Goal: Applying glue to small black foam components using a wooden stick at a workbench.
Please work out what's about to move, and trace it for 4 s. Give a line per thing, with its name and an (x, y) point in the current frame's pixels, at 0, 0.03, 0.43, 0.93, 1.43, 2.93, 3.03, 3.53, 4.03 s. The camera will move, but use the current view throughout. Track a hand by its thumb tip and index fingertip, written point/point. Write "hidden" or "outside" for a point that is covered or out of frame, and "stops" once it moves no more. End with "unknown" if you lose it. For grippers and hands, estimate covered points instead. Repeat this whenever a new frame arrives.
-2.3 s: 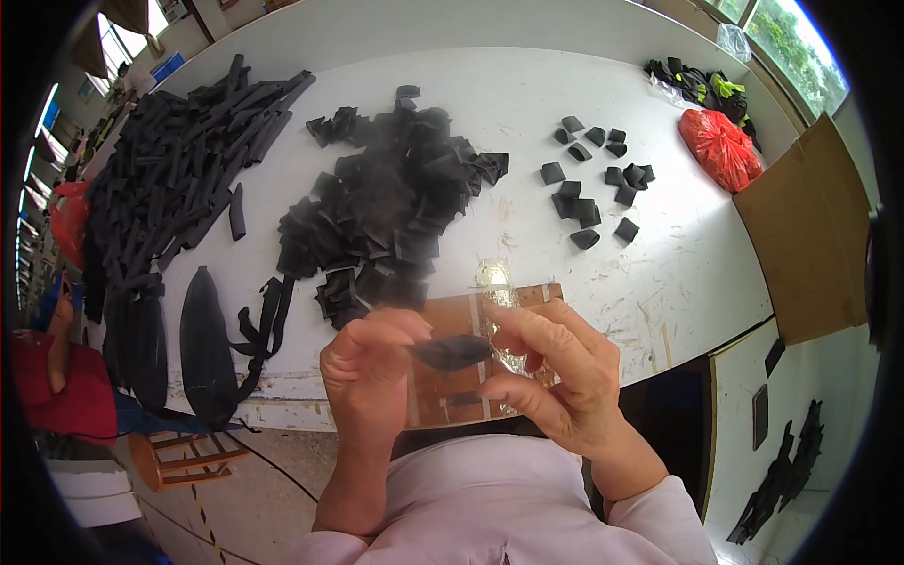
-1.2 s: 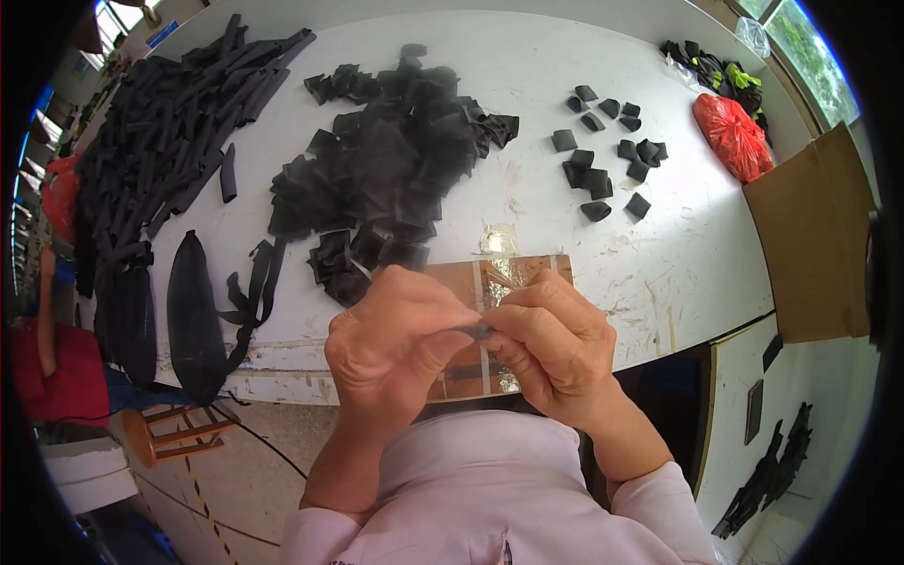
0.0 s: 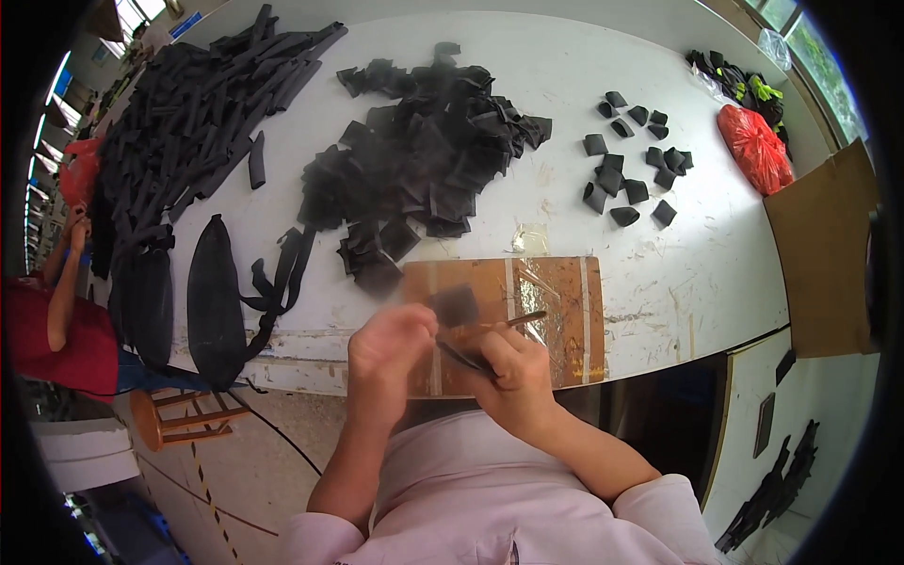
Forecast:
small black fabric loop: (463, 356) (468, 357) (477, 355) (492, 353) (501, 355) (656, 141) (658, 151) (665, 202) (665, 202)
small black fabric loop: (453, 305) (453, 305) (453, 305) (453, 305) hidden (459, 306) (460, 307) (467, 322) (523, 384)
left hand: (432, 346)/(436, 339) (427, 343)/(429, 332) (462, 360)/(462, 357) (474, 362)/(465, 340) (481, 347)/(492, 308) (455, 313)/(450, 294) (451, 313)/(449, 300) (458, 326)/(451, 319) (496, 366)/(509, 363)
right hand: (464, 367)/(469, 349) (467, 368)/(471, 349) (478, 377)/(494, 354) (504, 359)/(509, 348) (549, 308)/(544, 343) (578, 291)/(561, 293) (528, 346)/(525, 342) (483, 361)/(497, 343) (530, 369)/(527, 347)

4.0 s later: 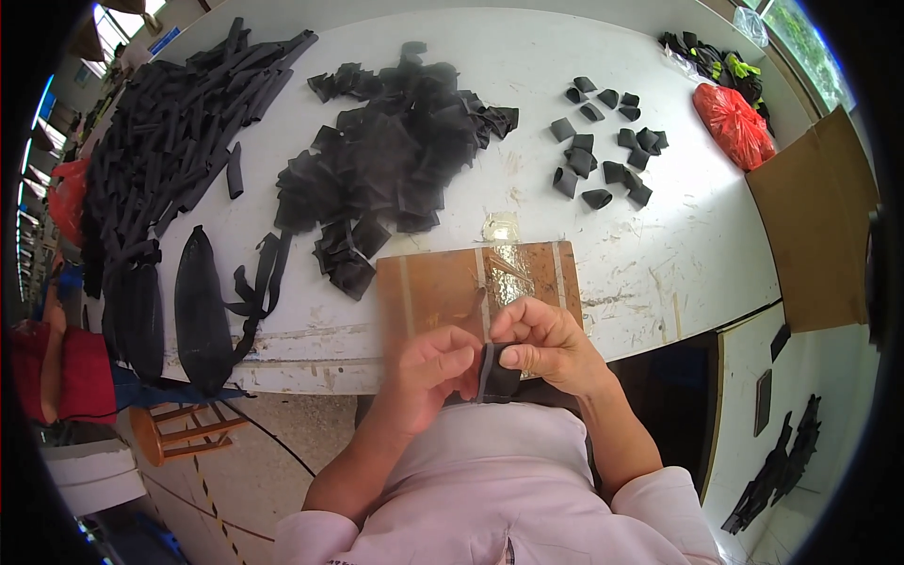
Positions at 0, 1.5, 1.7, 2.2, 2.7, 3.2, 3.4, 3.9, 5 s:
small black fabric loop: (496, 371) (473, 335) (465, 340) (469, 308) (443, 301) (607, 144) (585, 136) (533, 122) (533, 122)
bunch of black fabric loops: hidden hidden hidden hidden hidden (373, 208) (373, 208) (377, 200) (406, 263)
left hand: (463, 353)/(478, 351) (449, 331)/(445, 320) (419, 339)/(438, 306) (464, 299)/(456, 251) (408, 311)/(409, 292) (403, 277)/(396, 260) (402, 238)/(387, 202) (383, 213)/(385, 204) (415, 348)/(420, 325)
right hand: (500, 355)/(495, 334) (492, 331)/(488, 343) (482, 285)/(488, 314) (490, 283)/(487, 276) (478, 308)/(484, 288) (588, 196)/(566, 196) (550, 266)/(531, 272) (520, 317)/(509, 337) (453, 348)/(449, 349)

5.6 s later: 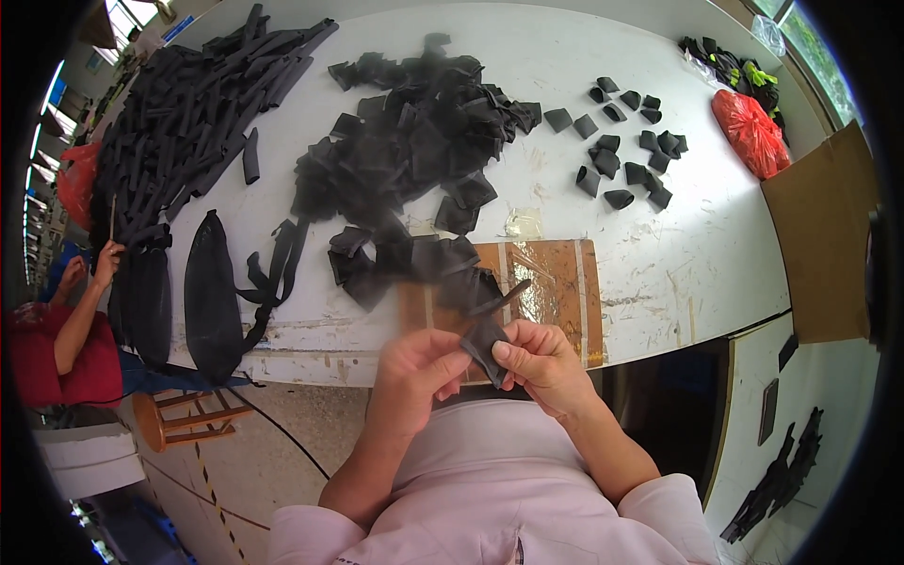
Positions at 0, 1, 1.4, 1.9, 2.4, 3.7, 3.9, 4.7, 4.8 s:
small black fabric loop: (486, 350) (500, 341) (503, 305) (494, 297) (493, 299) (652, 223) (664, 216) stops
left hand: (462, 354)/(464, 347) (483, 331)/(479, 315) (468, 289)/(480, 261) (454, 298)/(459, 283) (455, 307)/(459, 283) (460, 260)/(455, 257) (448, 258)/(447, 255) (487, 342)/(481, 315) (486, 335)/(478, 313)
right hand: (497, 343)/(494, 349) (530, 322)/(526, 343) (516, 265)/(511, 297) (495, 327)/(514, 282) (518, 312)/(522, 286) (546, 316)/(531, 326) (509, 344)/(509, 338) (517, 326)/(518, 323) (525, 320)/(521, 332)

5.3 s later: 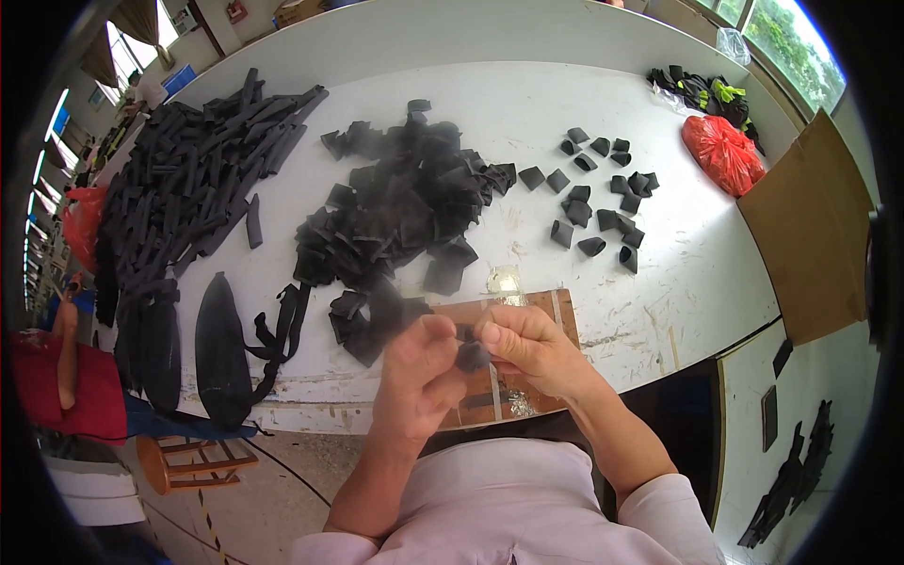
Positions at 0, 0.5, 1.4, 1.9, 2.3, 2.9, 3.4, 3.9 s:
small black fabric loop: (472, 355) (474, 349) (485, 341) (473, 339) (510, 363) (493, 378) (495, 374) (570, 251)
left hand: (442, 341)/(455, 324) (443, 354)/(443, 341) (472, 350)/(463, 341) (461, 351)/(450, 322) (496, 389)/(481, 370) (483, 388)/(468, 382) (483, 395)/(472, 385) (437, 297)/(435, 288)
right hand: (483, 323)/(482, 350) (468, 378)/(480, 335) (481, 353)/(484, 335) (484, 342)/(492, 336) (533, 357)/(516, 381) (506, 390)/(517, 376) (512, 389)/(514, 386) (591, 270)/(593, 267)

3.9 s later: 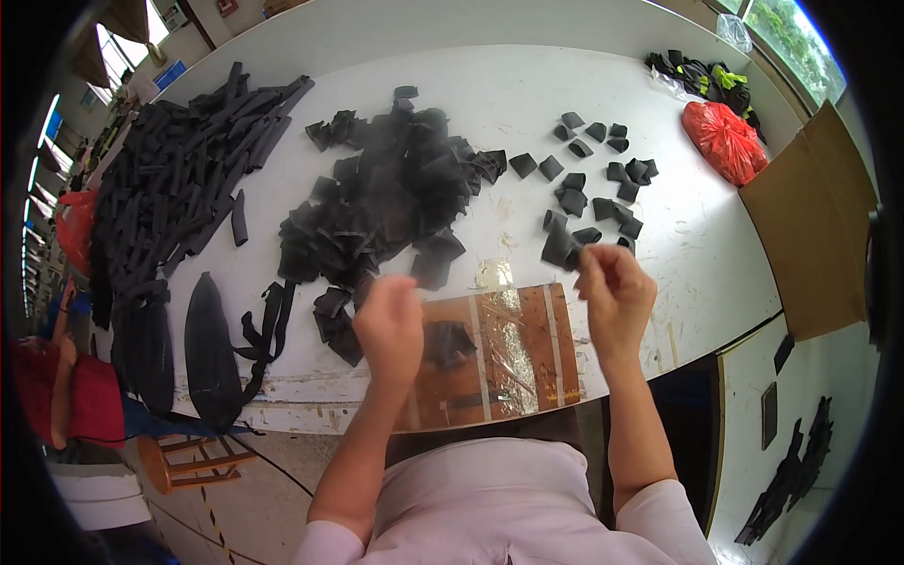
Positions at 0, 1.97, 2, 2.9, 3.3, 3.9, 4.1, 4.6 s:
small black fabric loop: (561, 246) (589, 182) stops
small black fabric loop: hidden (461, 375) (460, 374) (454, 347) (455, 349) (443, 354) (527, 258) (608, 150)
left hand: (420, 294)/(417, 285) (452, 392)/(447, 379) (448, 391)/(443, 378) (418, 354)/(434, 334) (452, 358)/(446, 324) (407, 363)/(406, 351) (415, 304)/(414, 293) (409, 278)/(405, 276)
right hand: (584, 265)/(586, 262) (470, 390)/(468, 376) (469, 390)/(468, 377) (457, 321)/(465, 356) (467, 367)/(478, 332) (460, 364)/(470, 351) (547, 273)/(529, 284) (484, 384)/(486, 387)

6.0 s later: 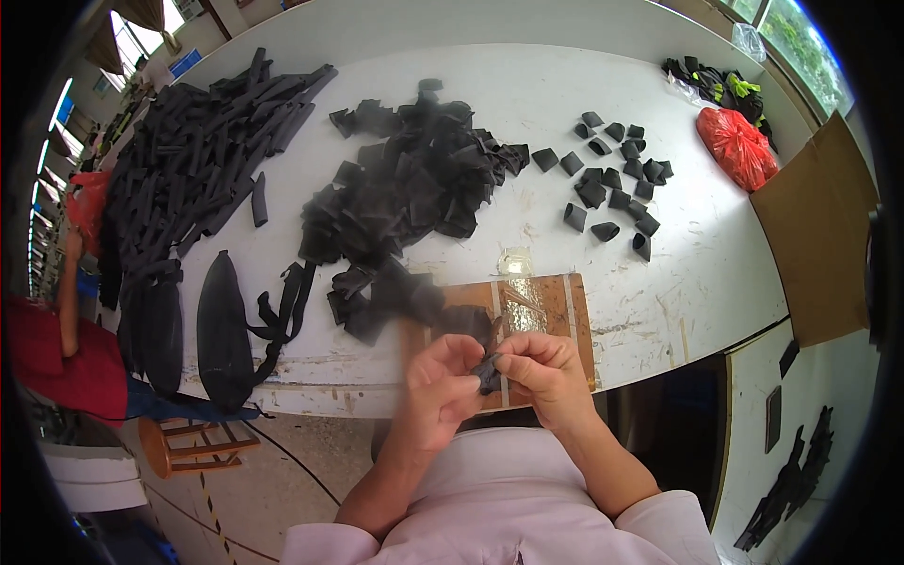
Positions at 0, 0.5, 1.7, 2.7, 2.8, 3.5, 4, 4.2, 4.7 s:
small black fabric loop: (487, 373) (480, 332) (497, 334) (594, 165) (605, 196) stops
small black fabric loop: hidden hidden hidden (471, 327) (471, 323) (472, 378) (472, 374) (470, 370) (489, 366)
left hand: (475, 379)/(472, 351) (444, 333)/(468, 300) (478, 327)/(484, 306) (458, 310)/(447, 306) (474, 325)/(454, 315) (439, 387)/(442, 349) (467, 381)/(463, 375) (462, 372)/(464, 367) (470, 360)/(465, 347)
right hand: (504, 359)/(506, 359) (508, 284)/(499, 322) (491, 348)/(502, 326) (595, 238)/(565, 254) (569, 303)/(545, 321) (487, 360)/(480, 368) (480, 383)/(493, 369) (478, 377)/(483, 365) (516, 357)/(512, 368)

